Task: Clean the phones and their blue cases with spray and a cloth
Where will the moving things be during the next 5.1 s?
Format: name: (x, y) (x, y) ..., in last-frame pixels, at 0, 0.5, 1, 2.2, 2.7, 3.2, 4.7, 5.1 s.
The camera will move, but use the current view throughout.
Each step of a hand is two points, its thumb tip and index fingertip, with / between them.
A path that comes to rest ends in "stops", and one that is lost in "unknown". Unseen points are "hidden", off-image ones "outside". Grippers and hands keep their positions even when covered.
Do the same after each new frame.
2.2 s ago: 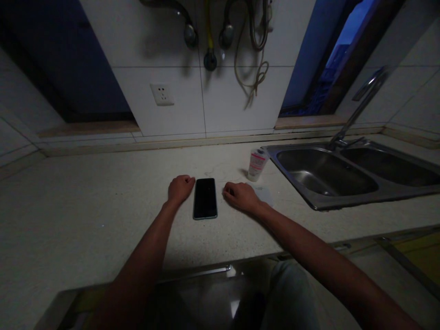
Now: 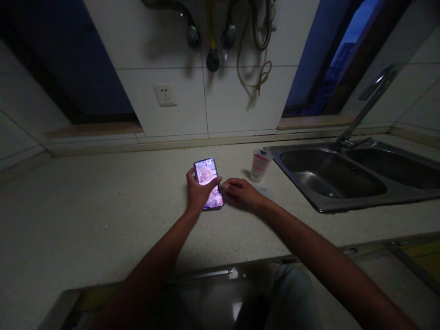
black-screen smartphone: (208, 183) (208, 185) (207, 189) (213, 182) (213, 182) (209, 183) (201, 182) (199, 183)
blue cartoon phone case: (209, 185) (209, 187) (207, 190) (215, 182) (216, 181) (212, 184) (233, 172) (228, 185)
left hand: (219, 178)/(197, 169) (203, 170)/(202, 174) unknown
right hand: (222, 187)/(222, 193) (222, 184)/(219, 191) (220, 187)/(221, 198) (222, 190)/(223, 191) (221, 200)/(221, 193) (224, 200)/(213, 188) (245, 173)/(240, 172) (234, 180)/(235, 182)

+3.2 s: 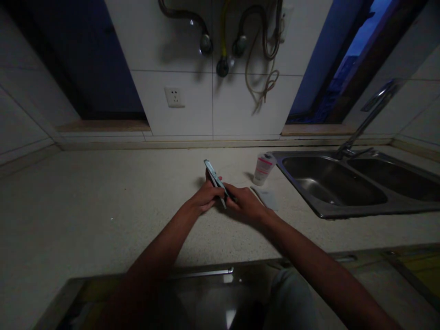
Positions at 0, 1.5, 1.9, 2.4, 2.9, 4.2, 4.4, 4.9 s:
black-screen smartphone: (214, 182) (207, 180) (204, 182) (199, 184) (199, 186) (195, 191) stops
blue cartoon phone case: (217, 183) (237, 172) (232, 186) (230, 197) (228, 197) (230, 200) stops
white and pink cleaner tube: (263, 170) (263, 170) (263, 170) (263, 170) (263, 170) (259, 166) (258, 166) (237, 178)
right hand: (227, 200)/(217, 188) (249, 175)/(243, 174) (237, 181)/(238, 184) (238, 194)/(241, 202) (234, 193)/(238, 201) unknown

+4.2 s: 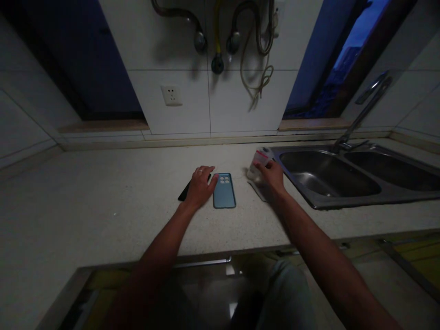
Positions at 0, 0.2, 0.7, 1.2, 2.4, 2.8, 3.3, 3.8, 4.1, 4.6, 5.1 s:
white and pink cleaner tube: (253, 161) (253, 161) (232, 172) (235, 177) (241, 175) (262, 160) (272, 155) (280, 154) (272, 160) (247, 168) (238, 180)
small pale cleaning cloth: (258, 190) hidden hidden hidden hidden hidden hidden (239, 180) (224, 184) (225, 184) (222, 181)
left hand: (216, 175)/(215, 169) (223, 178)/(221, 171) (225, 177)/(222, 171) (225, 179)/(225, 175) (228, 192)/(234, 172) (218, 170)/(223, 167) (268, 201)/(269, 200) (231, 168)/(234, 169) (220, 171)/(228, 170) stops

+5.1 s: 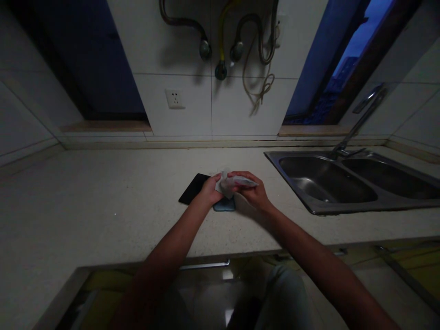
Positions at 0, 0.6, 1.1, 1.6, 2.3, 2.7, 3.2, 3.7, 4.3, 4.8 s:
white and pink cleaner tube: (240, 183) (259, 168) (259, 170) (244, 177) (265, 168) (266, 170) stops
small pale cleaning cloth: (223, 184) (223, 184) (223, 187) (224, 188) (226, 185) (223, 183) (227, 183) (230, 185) (241, 188) (243, 183)
left hand: (223, 175)/(228, 171) (219, 175)/(220, 172) (228, 174)/(232, 177) (229, 173)/(230, 179) (224, 168)/(232, 176) (223, 168)/(223, 174) (225, 176)/(225, 171) (228, 173)/(229, 169) (218, 190)/(217, 186) unknown
right hand: (232, 189)/(235, 176) (256, 165)/(260, 162) (270, 157)/(267, 161) (235, 179)/(240, 170) (259, 162)/(262, 163) unknown

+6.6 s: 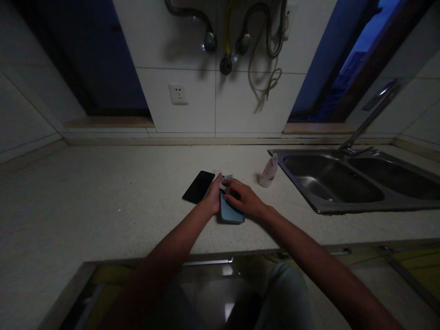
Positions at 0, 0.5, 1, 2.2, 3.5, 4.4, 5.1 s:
blue cartoon phone case: (232, 202) (220, 188) (218, 189) (221, 188) (233, 201) (223, 190) (219, 181)
small pale cleaning cloth: (226, 183) (222, 195) (225, 188) (220, 204) (227, 179) (236, 187) (237, 196)
left hand: (224, 175)/(234, 179) (208, 170)/(224, 171) (207, 170)/(223, 172) (206, 169)/(226, 170) (220, 169)/(236, 177) (209, 168)/(228, 172) (206, 165)/(222, 170)
right hand: (226, 196)/(227, 195) (224, 212)/(220, 217) (225, 199)/(221, 194) (225, 215)/(220, 213) (231, 195)/(221, 183) (228, 205)/(236, 209) (229, 204)/(232, 203)

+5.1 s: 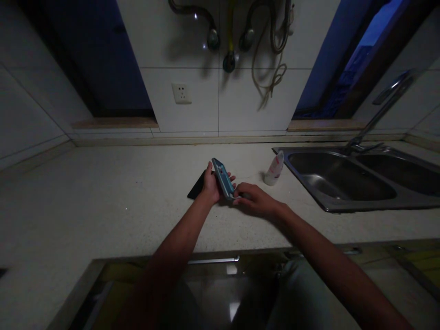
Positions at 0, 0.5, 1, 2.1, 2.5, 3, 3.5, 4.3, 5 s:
blue cartoon phone case: (223, 179) (223, 173) (226, 184) (239, 196) (223, 181) (229, 187) (239, 198) (223, 181) (223, 183)
small pale cleaning cloth: (242, 194) (243, 201) (251, 179) (232, 178) (222, 195) (231, 178) (234, 176) (227, 191) (229, 188)
left hand: (210, 163)/(226, 168) (217, 165)/(225, 159) (220, 167)/(233, 169) (222, 167)/(245, 173) (205, 166)/(229, 167) (215, 167)/(236, 168) (227, 169)/(248, 174) (205, 166)/(228, 166) (204, 169)/(225, 168)
right hand: (234, 202)/(237, 201) (238, 194)/(237, 189) (252, 167)/(255, 172) (232, 194)/(225, 177) (230, 207)/(223, 208) (233, 192)/(228, 178) (233, 192)/(229, 173) (234, 205)/(225, 206) (234, 202)/(231, 200)

